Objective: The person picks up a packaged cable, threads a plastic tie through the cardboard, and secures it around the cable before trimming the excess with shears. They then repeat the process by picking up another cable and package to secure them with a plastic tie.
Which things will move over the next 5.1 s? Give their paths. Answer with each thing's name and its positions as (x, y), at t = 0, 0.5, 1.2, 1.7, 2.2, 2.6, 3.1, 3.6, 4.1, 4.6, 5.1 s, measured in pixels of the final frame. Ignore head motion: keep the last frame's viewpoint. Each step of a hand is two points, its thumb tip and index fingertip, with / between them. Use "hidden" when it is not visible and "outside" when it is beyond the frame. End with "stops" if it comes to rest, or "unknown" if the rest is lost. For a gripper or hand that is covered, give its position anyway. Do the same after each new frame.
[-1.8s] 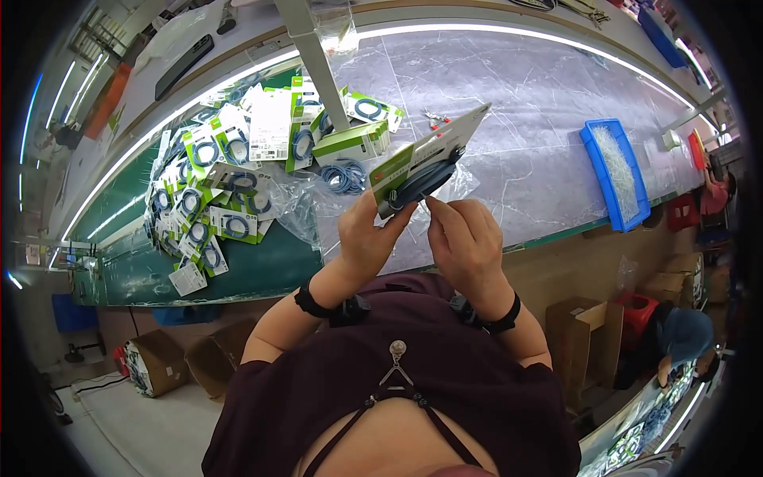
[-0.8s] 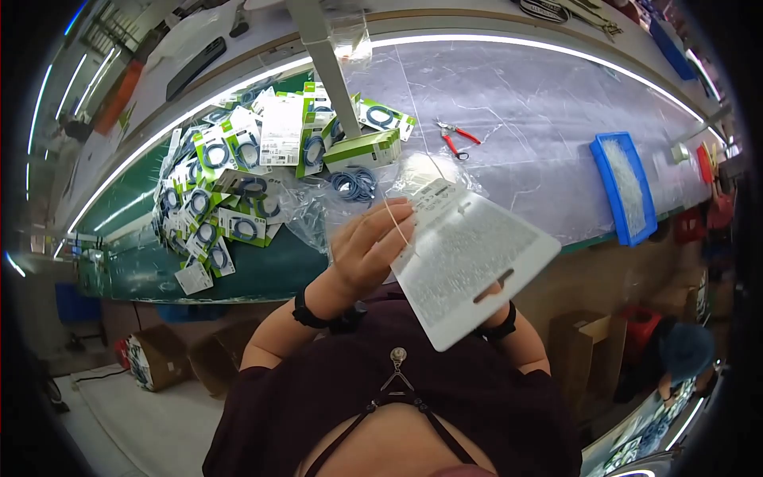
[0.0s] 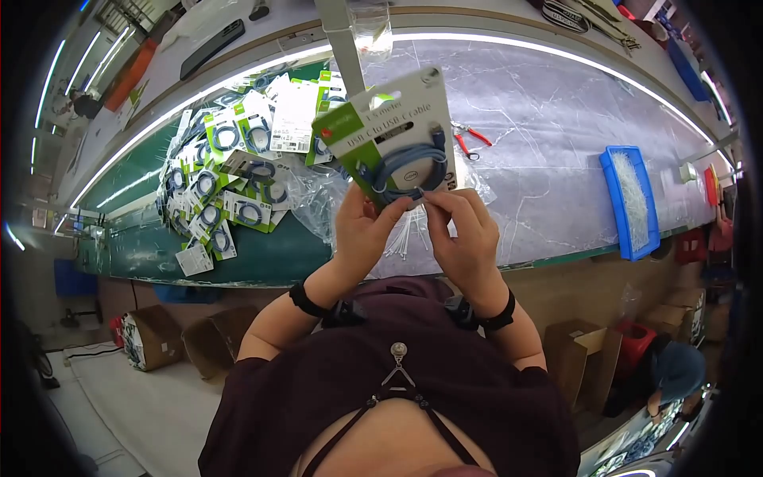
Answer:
green and white card with tied blue cable: (393, 143) (476, 257) (394, 154) (387, 175) (394, 177) (391, 175) (400, 183) (390, 187) (374, 186) (298, 137) (218, 120)
left hand: (405, 201)/(392, 176) (414, 229)/(413, 216) (394, 209)/(386, 173) (391, 223)/(383, 192) (396, 223)/(391, 196) (393, 219)/(390, 194) (395, 217)/(402, 202) (390, 210)/(393, 195) (372, 215)/(370, 195) (293, 157)/(286, 143) (208, 128)/(210, 122)
right hand: (431, 207)/(434, 200) (454, 240)/(425, 223) (434, 198)/(435, 171) (414, 221)/(420, 197) (422, 217)/(424, 196) (423, 220)/(425, 200) (414, 222)/(416, 196) (407, 227)/(404, 214) (397, 214)/(392, 205) (402, 220)/(395, 216) (400, 183)/(399, 182)

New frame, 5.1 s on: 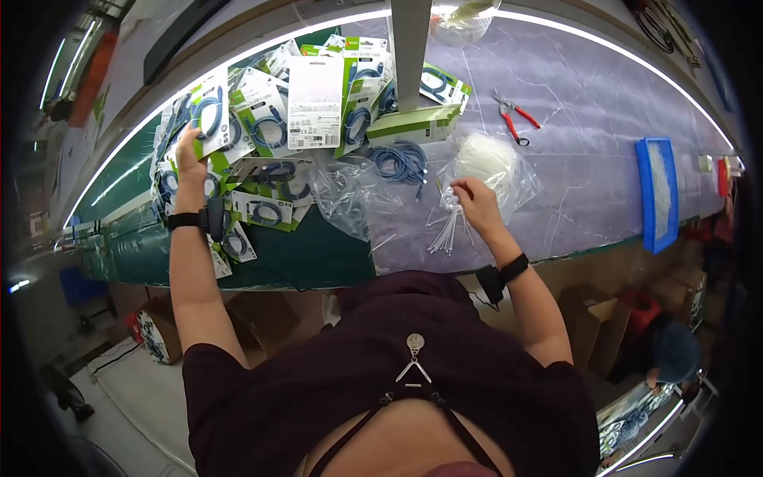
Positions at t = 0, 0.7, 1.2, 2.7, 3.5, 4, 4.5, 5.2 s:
coiled blue cable: (399, 161) (392, 161) (493, 209) (674, 174) (567, 255) (538, 232) (535, 251) (533, 263)
empty clear plastic bag: (354, 197) (354, 197) (351, 206) (625, 106) (634, 128) stops
white printed packaging card: hidden hidden hidden hidden (372, 179) (375, 205) (358, 238) (358, 238)
coiled blue cable: hidden hidden (400, 165) (400, 165) (400, 165) (400, 165) (374, 200) (378, 212)
left hand: (198, 129)/(199, 117) (276, 156)/(280, 140) (365, 178)/(366, 166) (309, 214)/(304, 197) (376, 182)/(384, 152) (376, 203)/(375, 180) (378, 181)/(379, 170) (398, 127)/(400, 121)
right hand: (458, 187)/(456, 184) (398, 156)/(402, 147) (500, 220)/(502, 216) (678, 179)/(676, 172) (580, 249)/(577, 243) (550, 222)/(547, 217) (548, 244)/(546, 239) (546, 260)/(544, 253)

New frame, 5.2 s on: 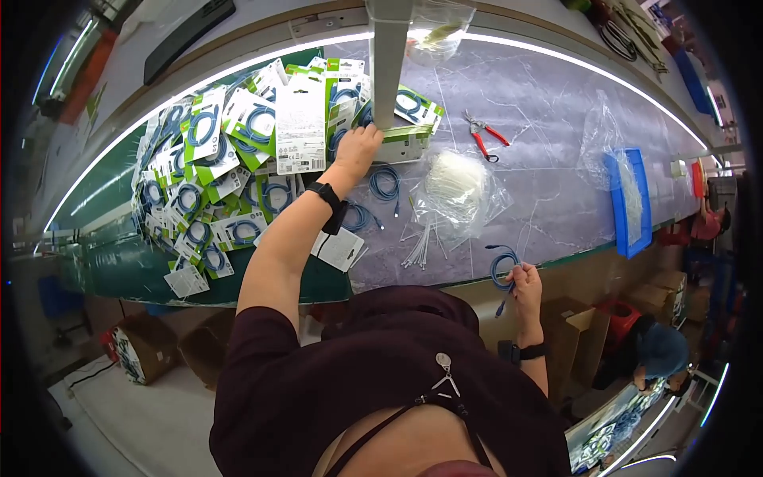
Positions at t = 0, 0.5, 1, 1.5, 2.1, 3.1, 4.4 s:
coiled blue cable: (505, 270) (499, 226) (518, 266) (525, 271) (535, 264) (529, 253) (519, 240)
green and white backing card: hidden (479, 228) (521, 256) (539, 251) (547, 247) (540, 248) (525, 242)
left hand: (374, 145)/(377, 139) (458, 199)/(465, 194) (482, 271)/(490, 254) (517, 287)/(506, 272) (529, 282)/(518, 268) (515, 267)/(513, 244) (508, 247)/(504, 229)
right hand: (518, 266)/(516, 260) (492, 253)/(495, 236) (506, 302)/(511, 287) (533, 279)/(535, 280) (539, 278)/(543, 271) (539, 288)/(542, 285) (537, 267)/(549, 256)

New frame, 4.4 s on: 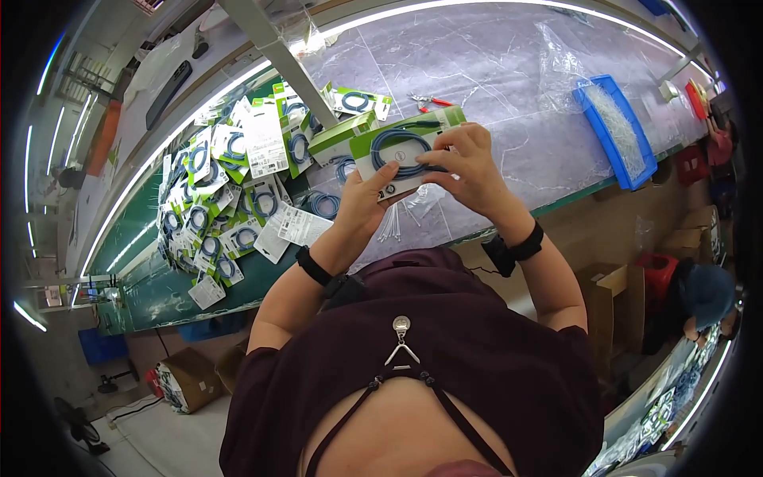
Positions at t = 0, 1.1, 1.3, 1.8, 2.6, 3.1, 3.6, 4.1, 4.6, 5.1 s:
coiled blue cable: (402, 153) (299, 160) (300, 182) (296, 187) (313, 184) (324, 183) (330, 184) (339, 185) (345, 183) (360, 162)
green and white backing card: (409, 153) (311, 152) (307, 182) (305, 177) (322, 177) (333, 177) (340, 178) (351, 180) (356, 176) (376, 152)
bunch of loose white zip ties: (391, 225) (391, 225) (391, 225) (391, 225) (391, 225) (395, 224) (402, 208) (415, 210) (421, 214) (421, 214)
left hand: (393, 162)/(397, 152) (297, 173)/(295, 166) (297, 195)/(296, 189) (293, 200)/(292, 195) unknown
right hand: (435, 174)/(431, 154) (427, 194)/(425, 193) (400, 229)/(399, 225) (376, 202)/(380, 201) (410, 214)/(415, 209) (391, 224)/(390, 216) (402, 214)/(400, 208) (423, 215)/(419, 208) (432, 200)/(425, 197) (428, 197)/(425, 195)

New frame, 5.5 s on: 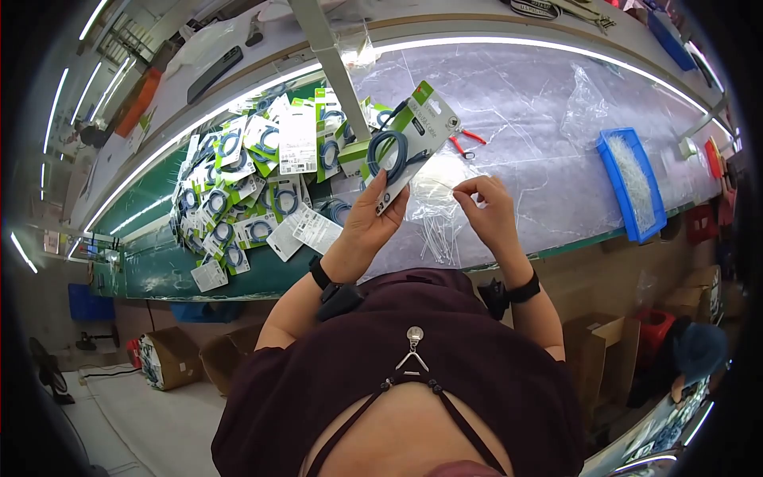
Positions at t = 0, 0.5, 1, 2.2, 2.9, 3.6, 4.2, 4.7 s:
coiled blue cable: (387, 156) (393, 151) hidden (417, 154) (424, 164) (429, 170) (438, 218) hidden
green and white backing card: (410, 143) (421, 136) (354, 135) (439, 146) (440, 155) (436, 156) (448, 202) (464, 222)
white plastic zip tie: (445, 186) (444, 184) (403, 204) hidden hidden (447, 200) hidden hidden
left hand: (377, 171)/(388, 170) (383, 168)/(398, 170) (362, 181)/(378, 152) (408, 170)/(417, 159) (418, 180)/(425, 168) (416, 186)/(420, 170) (418, 230)/(416, 202) (428, 256)/(433, 235)
right hand: (460, 195)/(461, 193) (460, 195)/(464, 195) (437, 210)/(437, 206) (447, 179)/(461, 150) (450, 191)/(460, 168) (456, 209)/(450, 207) (448, 224)/(448, 224) (446, 238)/(442, 226)

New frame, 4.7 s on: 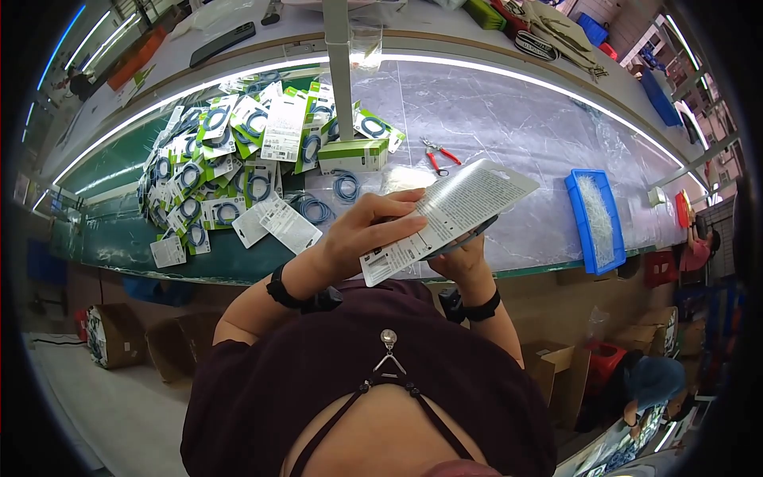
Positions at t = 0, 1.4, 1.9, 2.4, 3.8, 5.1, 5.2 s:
coiled blue cable: hidden (404, 178) (410, 182) hidden hidden (409, 201) (416, 206)
green and white backing card: (446, 219) (409, 161) (416, 165) (462, 213) (458, 222) (422, 179) (432, 187)
white plastic zip tie: hidden (420, 192) hidden hidden hidden (427, 217) (434, 226)
left hand: (411, 245)/(422, 223) (392, 194)/(389, 182) (398, 199)/(394, 187) (422, 238)/(442, 225) (415, 251)/(436, 239) (394, 221)/(399, 195) (397, 216)/(405, 189)
right hand: (424, 235)/(423, 223) (431, 199)/(432, 192) (432, 196)/(433, 188) (432, 209)/(447, 198) (427, 231)/(439, 211) (497, 192)/(502, 180) (459, 203)/(471, 180)

